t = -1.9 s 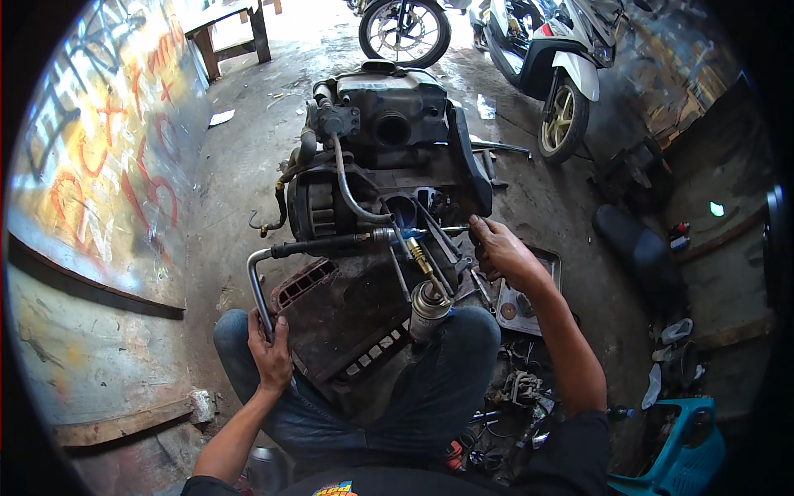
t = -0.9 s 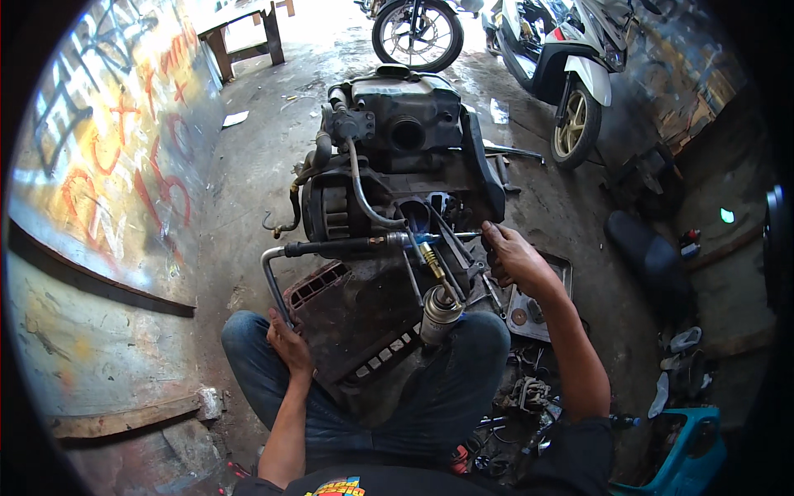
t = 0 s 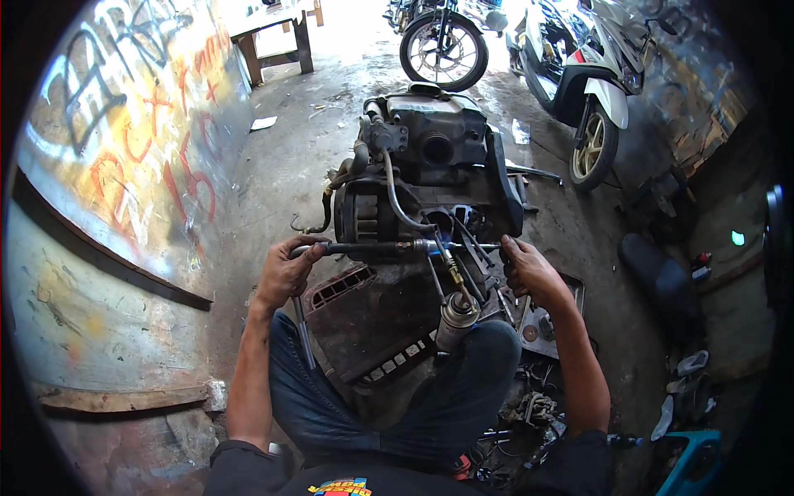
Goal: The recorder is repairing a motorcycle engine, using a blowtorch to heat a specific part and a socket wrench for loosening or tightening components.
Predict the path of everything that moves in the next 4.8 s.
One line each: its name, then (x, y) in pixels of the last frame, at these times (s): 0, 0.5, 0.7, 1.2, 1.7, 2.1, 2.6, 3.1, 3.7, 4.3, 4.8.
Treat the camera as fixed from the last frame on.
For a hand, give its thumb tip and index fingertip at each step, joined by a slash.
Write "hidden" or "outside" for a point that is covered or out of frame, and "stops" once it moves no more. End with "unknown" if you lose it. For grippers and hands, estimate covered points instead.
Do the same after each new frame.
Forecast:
L-shaped socket wrench: (294, 268) (275, 272) (274, 270) (268, 262) (273, 263) (266, 264) (277, 269) (279, 273) stops
left hand: (320, 248)/(325, 248) (295, 242)/(304, 253) (302, 236)/(305, 253) (300, 227)/(297, 245) (307, 230)/(301, 245) (310, 226)/(304, 241) (308, 235)/(310, 251) (299, 253)/(287, 274) (305, 266)/(295, 276) (295, 342)/(279, 353) (299, 349)/(288, 355)

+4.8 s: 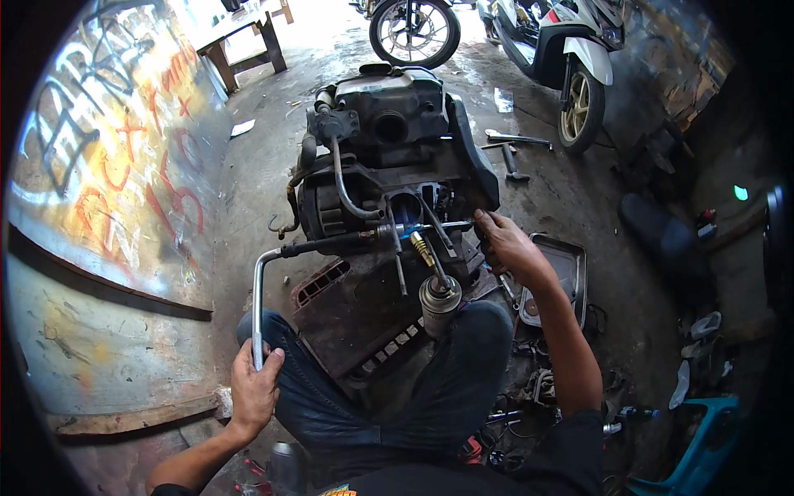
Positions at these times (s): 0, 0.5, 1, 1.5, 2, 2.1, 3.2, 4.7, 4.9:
left hand: (279, 350)/(270, 356) (295, 341)/(289, 353) (303, 332)/(295, 340) (275, 272)/(279, 271) (282, 245)/(288, 248) (282, 245)/(286, 250) (273, 239)/(281, 251) (261, 335)/(254, 328) (263, 341)/(255, 329)

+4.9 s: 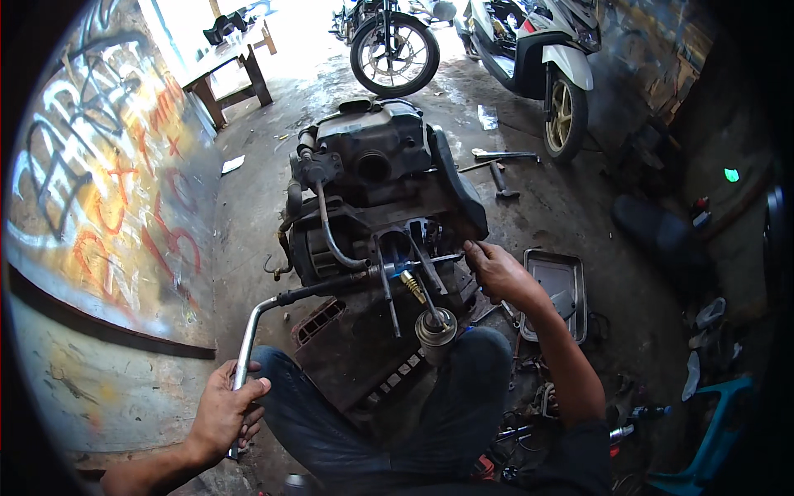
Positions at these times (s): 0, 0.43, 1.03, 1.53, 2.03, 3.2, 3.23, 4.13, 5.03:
L-shaped socket wrench: (251, 327) (262, 322) (267, 316) stops
gas canister blowtorch: (435, 326) (435, 326) (435, 326) (435, 326) (437, 326) (425, 340) (425, 340) (425, 344) (414, 360)
left hand: (267, 385)/(259, 373) (296, 393)/(282, 377) (307, 370)/(296, 367) (334, 385)/(306, 366) (448, 349)/(425, 321) (435, 370)/(418, 337) (435, 370)/(418, 337) (433, 378)/(413, 341) (419, 390)/(407, 350)

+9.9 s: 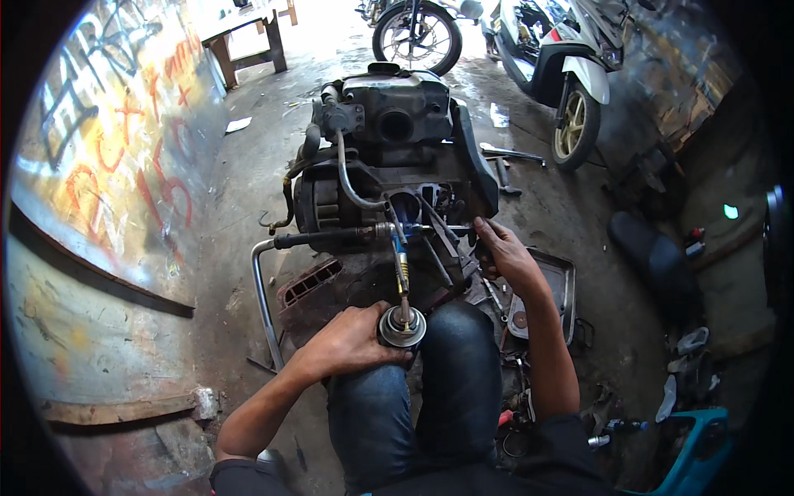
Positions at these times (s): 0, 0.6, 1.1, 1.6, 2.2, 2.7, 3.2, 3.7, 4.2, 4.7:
gas canister blowtorch: (402, 326) (401, 328) (397, 333) (407, 337) (413, 341) (412, 342) (420, 339) (431, 347) stops
left hand: (408, 358)/(392, 321) (409, 359)/(392, 320) (403, 362)/(381, 324) (413, 368)/(396, 326) (417, 370)/(400, 327) (418, 369)/(398, 329) (430, 371)/(405, 329) (442, 379)/(420, 335) (446, 378)/(413, 336) (440, 382)/(413, 333)

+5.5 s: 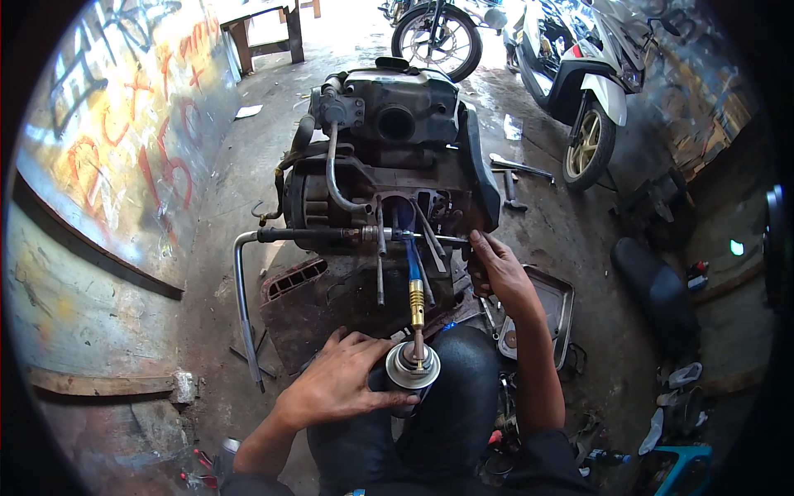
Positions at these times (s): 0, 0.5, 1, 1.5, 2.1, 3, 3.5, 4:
left hand: (414, 407)/(396, 342) (415, 405)/(400, 344) (414, 410)/(401, 349) (414, 403)/(399, 345) (407, 414)/(390, 343) (264, 336)/(264, 328) (245, 304)/(264, 327) (232, 305)/(254, 332)

